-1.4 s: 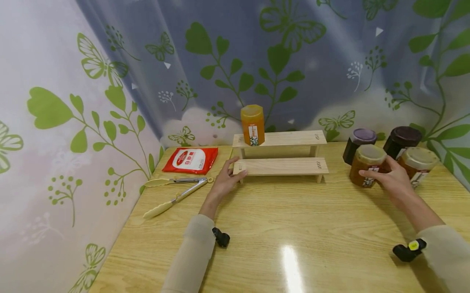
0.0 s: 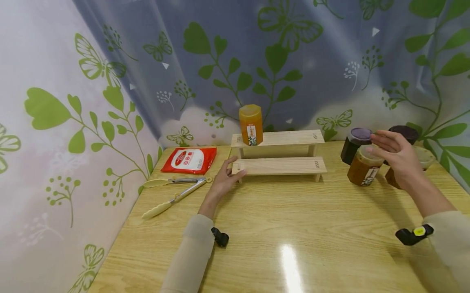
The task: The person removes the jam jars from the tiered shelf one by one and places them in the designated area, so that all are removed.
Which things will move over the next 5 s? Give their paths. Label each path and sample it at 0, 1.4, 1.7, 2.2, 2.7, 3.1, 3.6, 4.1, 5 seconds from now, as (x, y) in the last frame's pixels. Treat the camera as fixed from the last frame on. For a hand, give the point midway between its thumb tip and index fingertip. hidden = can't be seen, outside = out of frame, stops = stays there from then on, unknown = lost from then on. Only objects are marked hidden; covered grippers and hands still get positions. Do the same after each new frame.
yellow-orange jam jar with yellow lid: (251, 125) (251, 125) (251, 125) (251, 125) (251, 124) (252, 124) (254, 126) (266, 131) (291, 141)
right hand: (365, 140) (300, 124) (288, 122) (271, 120) (258, 123) (250, 125) (252, 127) (263, 131) (287, 138)

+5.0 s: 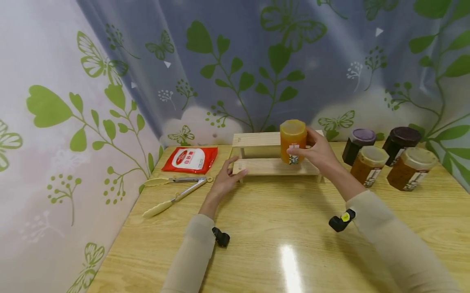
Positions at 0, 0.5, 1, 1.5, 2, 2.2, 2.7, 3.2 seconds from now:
yellow-orange jam jar with yellow lid: (293, 142) (316, 154) (342, 167) (378, 187) (397, 193) (398, 192) (401, 190) (402, 190)
right hand: (289, 139) (311, 149) (337, 163) (370, 180) (388, 183) (388, 182) (395, 183) (394, 184)

